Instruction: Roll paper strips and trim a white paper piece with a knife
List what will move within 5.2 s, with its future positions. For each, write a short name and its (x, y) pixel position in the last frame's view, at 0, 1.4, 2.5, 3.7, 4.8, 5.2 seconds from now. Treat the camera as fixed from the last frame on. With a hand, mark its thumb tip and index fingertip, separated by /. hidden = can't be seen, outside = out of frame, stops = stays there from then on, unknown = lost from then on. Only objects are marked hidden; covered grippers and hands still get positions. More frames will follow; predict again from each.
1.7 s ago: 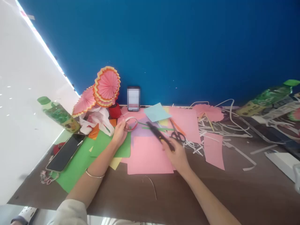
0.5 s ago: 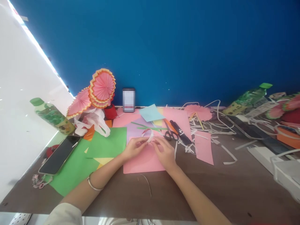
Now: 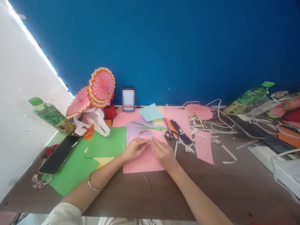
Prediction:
white tape roll: (145, 137) (144, 133) (148, 142) (144, 144) (145, 138) (145, 139)
left hand: (147, 145)/(153, 143) (144, 140)/(146, 138) (145, 144)/(148, 143) (147, 149)/(146, 142) (148, 143)/(148, 148) (146, 140)/(147, 147)
right hand: (154, 145)/(150, 143) (158, 145)/(154, 143) (165, 140)/(160, 137) (152, 146)/(151, 150) (151, 141)/(151, 146) (152, 141)/(151, 147)

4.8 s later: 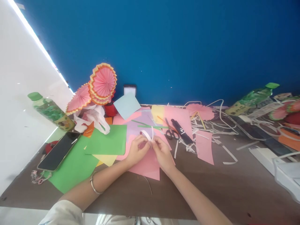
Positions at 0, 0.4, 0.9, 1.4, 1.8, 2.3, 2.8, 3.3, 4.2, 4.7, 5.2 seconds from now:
white tape roll: (146, 136) (145, 137) (145, 137) (141, 132) (144, 132) (137, 127) (118, 133) stops
green paper strip: (150, 127) (150, 127) (150, 127) (150, 127) (150, 127) (150, 127) (155, 128) (159, 127) (154, 130) stops
white strip of tape: (152, 133) (154, 133) (151, 143) (155, 139) (155, 138) (172, 132) (171, 130) (167, 132) (152, 136) stops
left hand: (149, 142)/(149, 146) (147, 139)/(148, 145) (143, 132)/(144, 136) (133, 127)/(136, 127) (149, 141)/(145, 125) (137, 138)/(143, 137) (142, 126)/(143, 125) (148, 136)/(148, 136) (150, 144)/(150, 139) (150, 141)/(150, 139) (151, 142)/(144, 139)
right hand: (152, 140)/(152, 144) (153, 140)/(151, 146) (155, 140)/(155, 142) (164, 135)/(164, 135) (159, 138)/(164, 134) (178, 132)/(186, 128) (173, 132)/(182, 127) (167, 134)/(176, 127) (153, 137)/(162, 128) stops

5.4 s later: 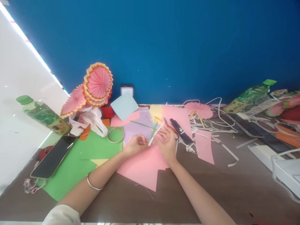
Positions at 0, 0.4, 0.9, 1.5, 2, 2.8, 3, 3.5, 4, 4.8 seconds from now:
green paper strip: (153, 133) (153, 134) (153, 135) (152, 143) (152, 144) (150, 147) (149, 147) (147, 152) stops
white strip of tape: (155, 135) (155, 135) (154, 136) (154, 137) (153, 140) (151, 147) (149, 148) (147, 152) (146, 154) (146, 155)
left hand: (150, 146)/(143, 142) (151, 147)/(143, 143) (153, 148)/(143, 145) (152, 146)/(143, 145) (152, 146)/(144, 145) (153, 146)/(145, 146) (152, 144)/(147, 144) (153, 146)/(153, 141) (153, 147)/(151, 136) (153, 147)/(154, 141)
right hand: (155, 136)/(163, 128) (155, 136)/(163, 128) (154, 137)/(161, 129) (157, 136)/(163, 130) (156, 136)/(163, 130) (157, 136)/(164, 131) (157, 136)/(163, 131) (156, 139)/(160, 134) (155, 139)/(160, 133) (154, 141)/(158, 136)

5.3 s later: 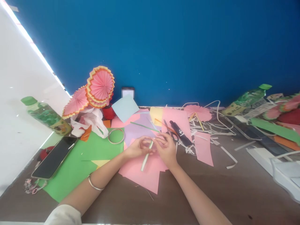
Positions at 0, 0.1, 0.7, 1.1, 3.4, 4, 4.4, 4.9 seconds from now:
white tape roll: (117, 136) (117, 136) (117, 136) (117, 136) (135, 139) (136, 144) (140, 145) (139, 143)
left hand: (153, 151)/(153, 140) (153, 151)/(153, 140) (154, 150)/(153, 138) (153, 146)/(153, 139) (133, 150)/(139, 149) (137, 154)/(141, 156) (137, 152)/(144, 147) (138, 151)/(138, 153)
right hand: (154, 140)/(159, 135) (154, 140)/(159, 135) (151, 141)/(152, 142) (154, 140)/(156, 147) outside/(187, 209) (141, 150)/(145, 139) (186, 131)/(184, 131) (181, 137)/(182, 137)

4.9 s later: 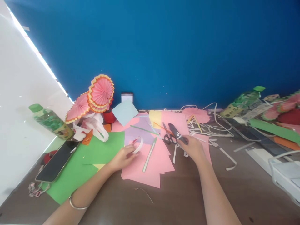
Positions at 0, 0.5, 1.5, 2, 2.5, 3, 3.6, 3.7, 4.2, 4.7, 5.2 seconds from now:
white tape roll: (137, 146) (132, 143) (135, 144) (134, 142) (132, 139) (125, 137) stops
black utility knife: (178, 134) (184, 128) (179, 130) (171, 130) (162, 133) (158, 136) (147, 142) (145, 145) (144, 148) (144, 149) (144, 151)
left hand: (137, 154)/(138, 156) (135, 152)/(137, 151) (134, 151)/(134, 155) (132, 149)/(134, 151) (131, 145)/(133, 146) (128, 143)/(124, 129) (127, 139)/(128, 135) (127, 139)/(128, 136) (126, 140)/(129, 139) (126, 139)/(128, 140) (125, 139)/(126, 140)
right hand: (179, 139)/(181, 139) (186, 133)/(190, 133) (179, 134)/(178, 140) (171, 137)/(168, 136) (165, 142)/(164, 134) (161, 144)/(160, 137) (152, 150)/(150, 146) (150, 152)/(149, 147) (148, 154)/(147, 151) (149, 155)/(148, 151) (149, 157)/(147, 152)

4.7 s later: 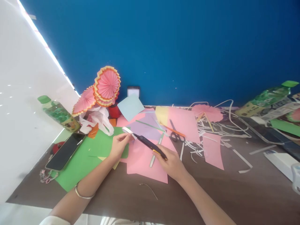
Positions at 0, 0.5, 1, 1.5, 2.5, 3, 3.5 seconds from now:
white tape roll: (129, 133) (129, 133) (126, 132) (133, 136) (127, 141) stops
left hand: (131, 135)/(134, 135) (131, 134)/(131, 135) (126, 131)/(126, 133) (132, 137)/(132, 138) (128, 132)/(121, 141) (126, 131)/(118, 138) (126, 131)/(117, 137)

